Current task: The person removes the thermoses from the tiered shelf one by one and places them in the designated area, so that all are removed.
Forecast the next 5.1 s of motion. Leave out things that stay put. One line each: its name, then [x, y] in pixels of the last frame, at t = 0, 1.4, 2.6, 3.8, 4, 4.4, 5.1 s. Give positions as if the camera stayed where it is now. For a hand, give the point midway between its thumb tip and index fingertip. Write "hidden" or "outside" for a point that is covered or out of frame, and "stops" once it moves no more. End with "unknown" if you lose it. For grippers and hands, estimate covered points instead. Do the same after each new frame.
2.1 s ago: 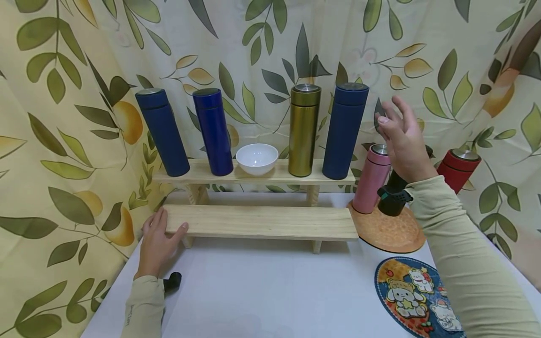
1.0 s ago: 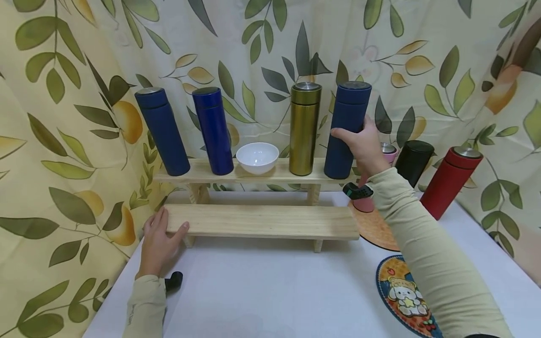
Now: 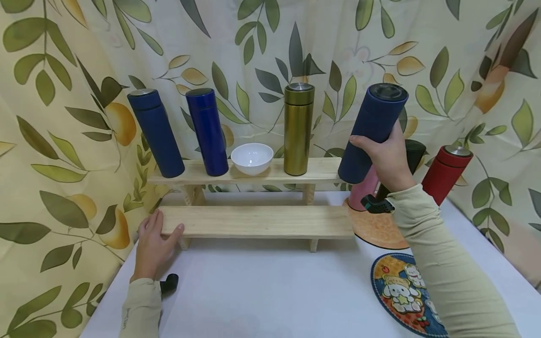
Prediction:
matte navy thermos with dark lid top: [372, 133] [382, 180] [379, 195] [373, 194] stops
right hand: [371, 123] [389, 164] [386, 184] [392, 121] [378, 116] [347, 113] [312, 112]

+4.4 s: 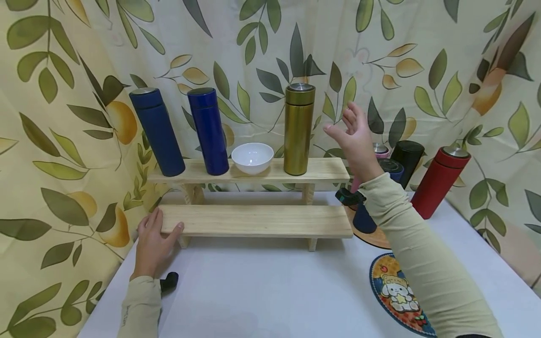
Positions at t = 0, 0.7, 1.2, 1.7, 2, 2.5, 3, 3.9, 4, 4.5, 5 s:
gold thermos: [298, 130] [298, 130] [297, 130] [299, 133] [306, 140] [329, 155] [369, 162] [440, 171] [438, 172] [429, 179] [418, 190]
right hand: [347, 113] [312, 113] [301, 122] [300, 125] [307, 131] [329, 147] [365, 152] [437, 157] [437, 159] [430, 166] [421, 177]

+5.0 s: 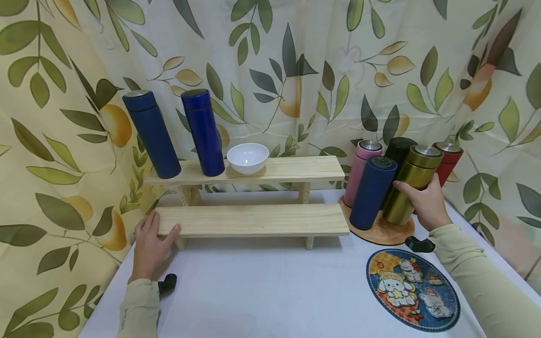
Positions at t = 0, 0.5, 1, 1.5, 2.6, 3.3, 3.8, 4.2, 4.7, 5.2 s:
gold thermos: [411, 186] [405, 191] [406, 194] [405, 193] [391, 193] stops
right hand: [415, 173] [409, 179] [410, 183] [417, 179] [392, 111] [307, 113] [259, 110] [232, 104] [211, 109] [208, 124]

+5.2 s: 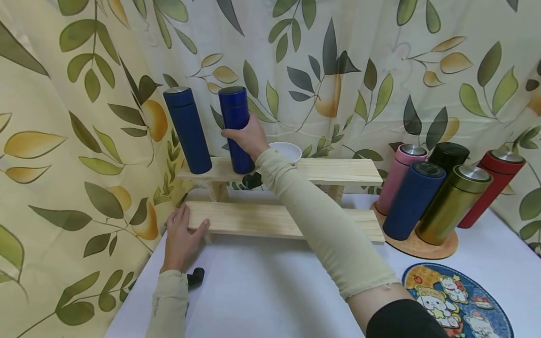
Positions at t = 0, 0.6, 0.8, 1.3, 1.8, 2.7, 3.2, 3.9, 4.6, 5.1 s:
glossy royal blue thermos: [238, 131] [235, 125] [235, 115] [247, 100] [282, 92] [379, 91] [438, 89] [539, 90] outside outside
right hand: [242, 122] [237, 116] [237, 107] [250, 92] [284, 83] [381, 78] [445, 73] outside outside outside

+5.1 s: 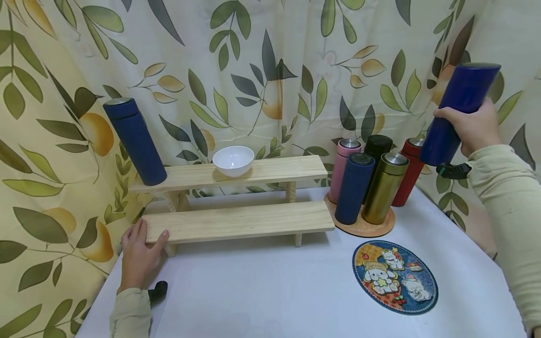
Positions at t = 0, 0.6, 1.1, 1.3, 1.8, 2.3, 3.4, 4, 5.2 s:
glossy royal blue thermos: [458, 115] [451, 137] [450, 156] [448, 164] [438, 178] [429, 187] [427, 192] [420, 191] [420, 191]
right hand: [463, 100] [457, 121] [455, 141] [454, 150] [445, 166] [438, 173] [433, 182] [460, 157] [453, 87]

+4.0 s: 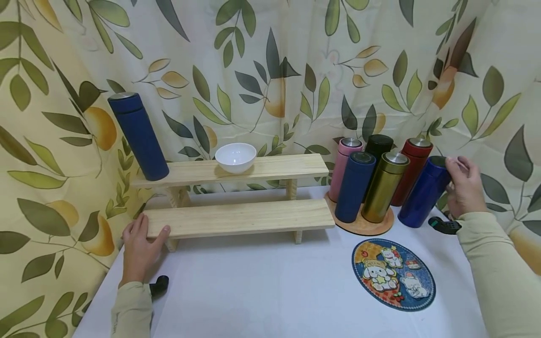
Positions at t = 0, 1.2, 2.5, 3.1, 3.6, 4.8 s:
right hand: [460, 157] [454, 88] [311, 55] [233, 76] [190, 94] [156, 125]

